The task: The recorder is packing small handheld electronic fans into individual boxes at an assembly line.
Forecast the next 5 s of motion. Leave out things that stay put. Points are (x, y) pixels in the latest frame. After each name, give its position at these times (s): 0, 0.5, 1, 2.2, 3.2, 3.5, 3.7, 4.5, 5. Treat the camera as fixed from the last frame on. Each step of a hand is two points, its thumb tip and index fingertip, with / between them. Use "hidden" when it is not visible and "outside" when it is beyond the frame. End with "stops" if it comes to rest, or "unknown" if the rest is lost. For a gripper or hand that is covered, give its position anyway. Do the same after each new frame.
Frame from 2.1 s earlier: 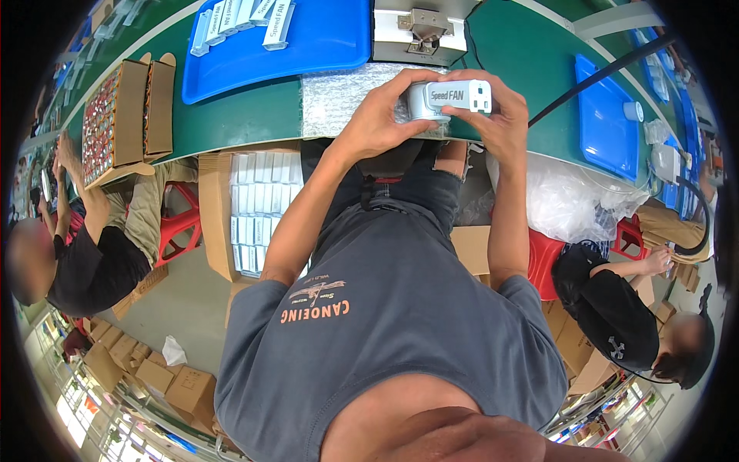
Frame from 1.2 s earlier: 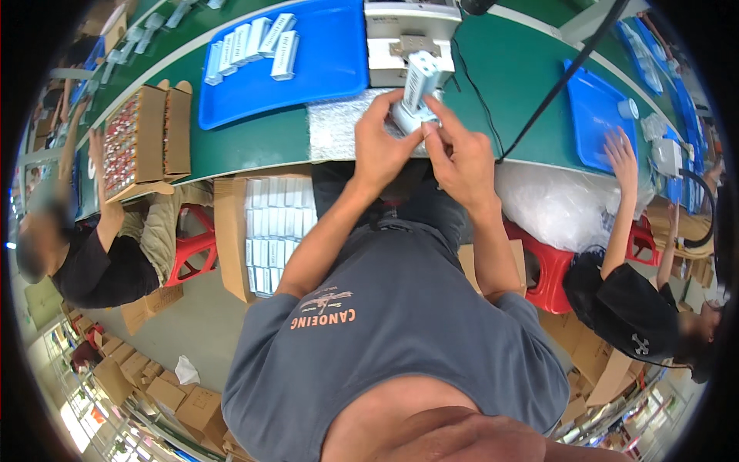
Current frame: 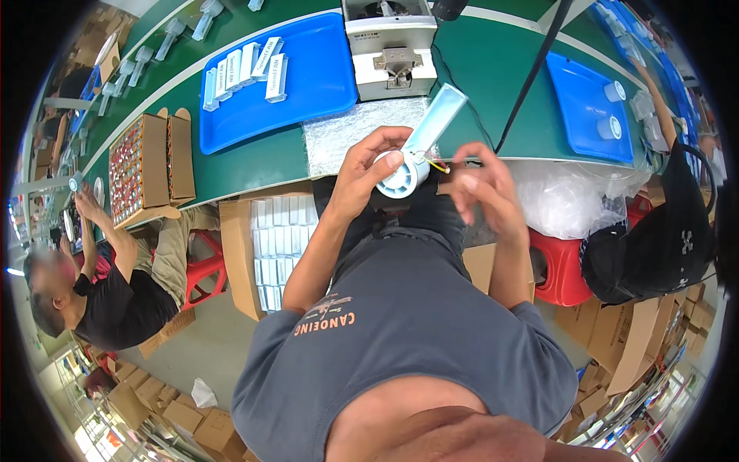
light blue handheld fan: (420, 144) (491, 213) outside outside stops
light blue Speed FAN handle: (276, 77) (276, 77) (276, 77) (286, 72) (254, 64) (291, 86) (326, 81) (349, 92) (403, 101)
round light blue fan head: (608, 127) (608, 127) hidden hidden (615, 125) (625, 118) (562, 228) (413, 150) (397, 130)
left hand: (400, 157)/(415, 137) (454, 186)/(455, 177) (298, 95)/(285, 80) (298, 97)/(281, 78) (247, 89)/(252, 69) (304, 98)/(304, 78) (333, 89)/(344, 77) (376, 107)/(359, 90) (413, 132)/(388, 93)
right hand: (468, 175)/(460, 165) (555, 175)/(539, 193) outside outside (608, 120)/(619, 125) (622, 122)/(631, 117) (561, 284)/(579, 208) (419, 174)/(414, 122) (394, 154)/(423, 114)

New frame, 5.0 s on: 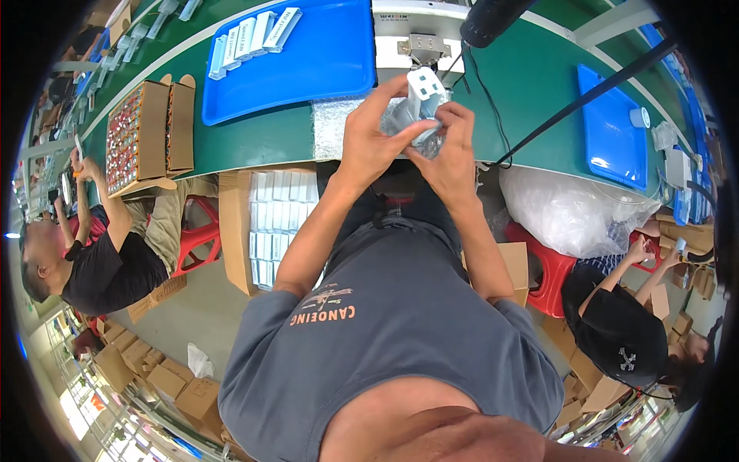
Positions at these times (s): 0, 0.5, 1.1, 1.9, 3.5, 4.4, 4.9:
light blue Speed FAN handle: (424, 92) (441, 100) (440, 118) (411, 99) outside outside hidden
round light blue fan head: (413, 125) (413, 122) (413, 127) (404, 127) outside outside hidden
left hand: (429, 126)/(408, 81) (434, 140)/(409, 84) (435, 148)/(427, 98) (415, 130)/(403, 104) (360, 146)/(355, 145) (265, 63)/(290, 53) unknown
right hand: (406, 145)/(442, 107) (432, 121)/(436, 89) (446, 130)/(437, 100) (408, 129)/(422, 113) outside outside (533, 35)/(525, 37)

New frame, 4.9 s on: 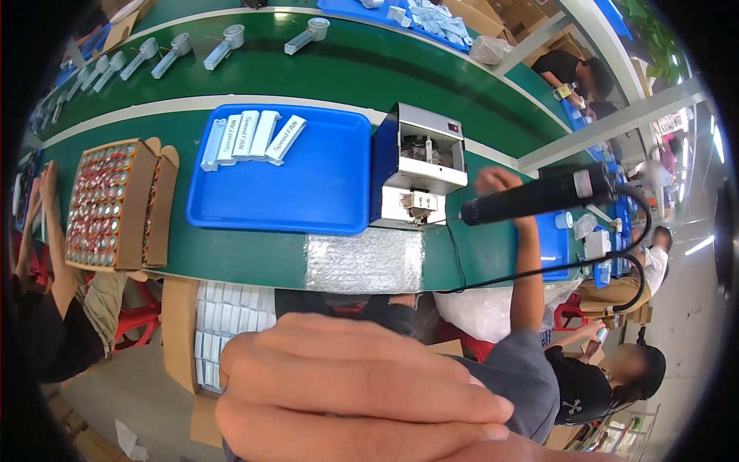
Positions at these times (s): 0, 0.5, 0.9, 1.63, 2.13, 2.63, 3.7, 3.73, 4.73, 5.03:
light blue Speed FAN handle: (285, 137) (285, 137) (277, 135) (286, 255) (338, 352) (386, 259) (370, 258) (368, 257) (429, 244) (431, 248)
round light blue fan head: (563, 219) (563, 219) (563, 219) (556, 212) (475, 299) (445, 313) (431, 282) (429, 280) (401, 264) (400, 262)
left hand: outside/(492, 402) (351, 183)/(338, 187) (281, 147)/(268, 125) (302, 257)/(275, 206) (336, 365)/(348, 345) (397, 271)/(392, 241) (371, 267)/(375, 244) (366, 265)/(372, 243) (406, 277)/(404, 239) (400, 278)/(407, 239)
right hand: (490, 177)/(482, 176) (495, 277)/(489, 272) (528, 259)/(527, 256) (547, 213)/(562, 206) (484, 303)/(474, 278) (432, 331)/(441, 286) (420, 294)/(436, 272) (419, 292)/(434, 270) (418, 257)/(427, 233) (421, 259)/(436, 233)

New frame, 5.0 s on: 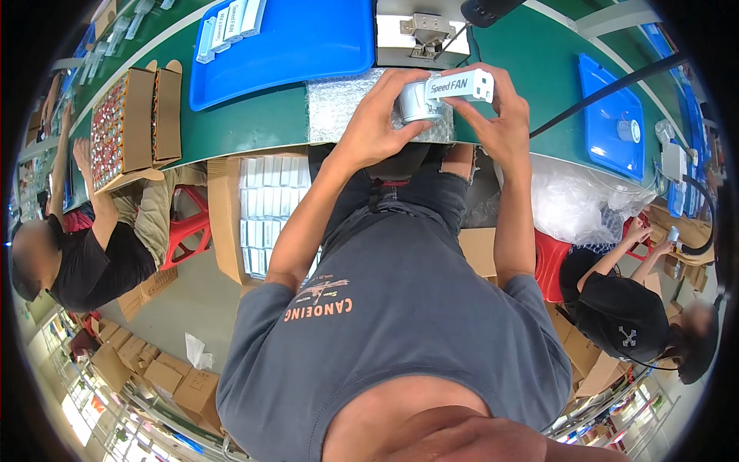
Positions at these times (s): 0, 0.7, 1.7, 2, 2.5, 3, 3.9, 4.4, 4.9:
light blue Speed FAN handle: (458, 85) (450, 92) (443, 84) (431, 66) (401, 63) (401, 65) (503, 179) outside outside
round light blue fan head: (419, 103) (420, 108) (417, 107) (419, 99) (396, 97) (399, 110) (444, 195) outside hidden
left hand: (427, 126)/(427, 77) (436, 132)/(433, 80) (429, 125)/(425, 84) (427, 119)/(418, 78) (415, 108)/(394, 75) (413, 119)/(397, 84) (455, 164)/(472, 164) (306, 111)/(303, 111) (306, 113)/(303, 112)
right hand: (448, 100)/(464, 67) (450, 107)/(452, 74) (438, 100)/(450, 74) (434, 114)/(442, 85) (451, 116)/(455, 104) (435, 114)/(437, 107) (542, 160)/(517, 165) outside unknown

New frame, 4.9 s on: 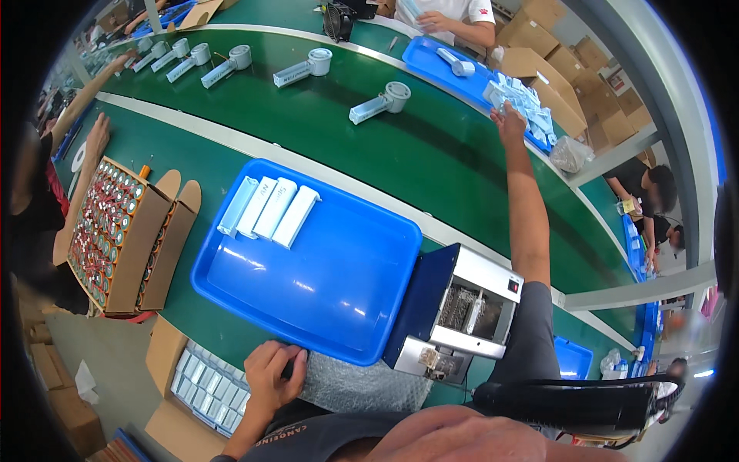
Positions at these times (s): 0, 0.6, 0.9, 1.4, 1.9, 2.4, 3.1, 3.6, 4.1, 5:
light blue Speed FAN handle: (296, 216) (296, 216) (298, 197) (305, 337) outside (356, 456) (353, 372) (381, 368) (401, 374) (439, 398)
round light blue fan head: (567, 409) (567, 409) (567, 409) (567, 409) (567, 409) (575, 375) (427, 438) (410, 407) (422, 424) (414, 427)
round light blue fan head: hidden hidden (570, 406) (566, 389) (514, 402) (493, 389) stops
left hand: (299, 353)/(296, 353) (294, 276)/(287, 266) (293, 218)/(281, 198) (289, 329)/(304, 314) outside outside/(368, 453) (375, 389)/(375, 357) (391, 384)/(387, 358) (410, 390)/(414, 366) (406, 406)/(427, 373)
right hand: (507, 99)/(503, 105) (524, 186)/(517, 186) (510, 323)/(508, 319) (557, 380)/(577, 383) (497, 396)/(524, 377) (573, 361)/(588, 355) (401, 408)/(407, 404) (387, 383)/(387, 376) (397, 394)/(410, 381) (432, 403)/(454, 387)

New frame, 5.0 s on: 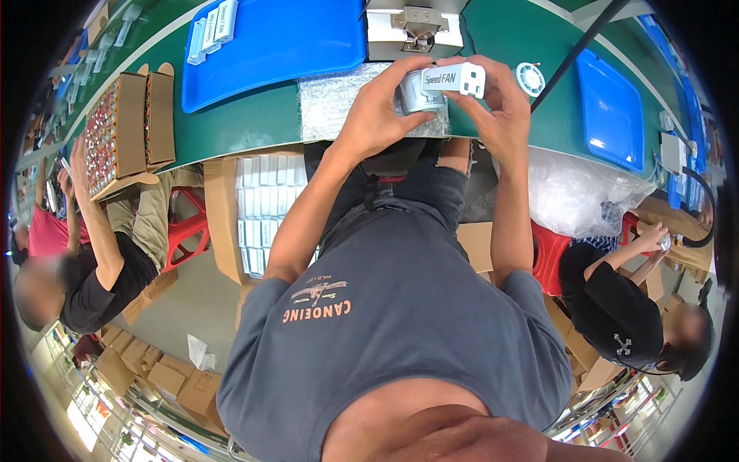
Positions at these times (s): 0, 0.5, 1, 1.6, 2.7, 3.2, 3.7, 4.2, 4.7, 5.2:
light blue Speed FAN handle: (453, 79) (448, 82) (452, 71) (489, 171) hidden hidden hidden hidden hidden hidden
round light blue fan head: (423, 94) (420, 93) (425, 98) (424, 172) hidden hidden hidden hidden hidden hidden
round light blue fan head: (528, 80) (528, 80) (528, 80) (528, 80) (528, 80) (528, 80) (528, 80) (528, 80) (579, 130) (442, 173)
light blue Speed FAN handle: (226, 18) (226, 18) (226, 18) (226, 18) (226, 18) (226, 18) (226, 18) (247, 11) (303, 48) (334, 78)
left hand: (432, 117)/(428, 62) (435, 117)/(433, 64) (444, 120)/(435, 72) (447, 168)/(452, 162) (301, 114)/(295, 106) (300, 113)/(294, 105) (251, 58)/(245, 57) (253, 22)/(231, 21) (309, 62)/(289, 55) (305, 64)/(332, 51)
right hand: (452, 93)/(462, 60) (452, 96)/(452, 63) (453, 89)/(462, 86) (505, 184)/(496, 143) unknown

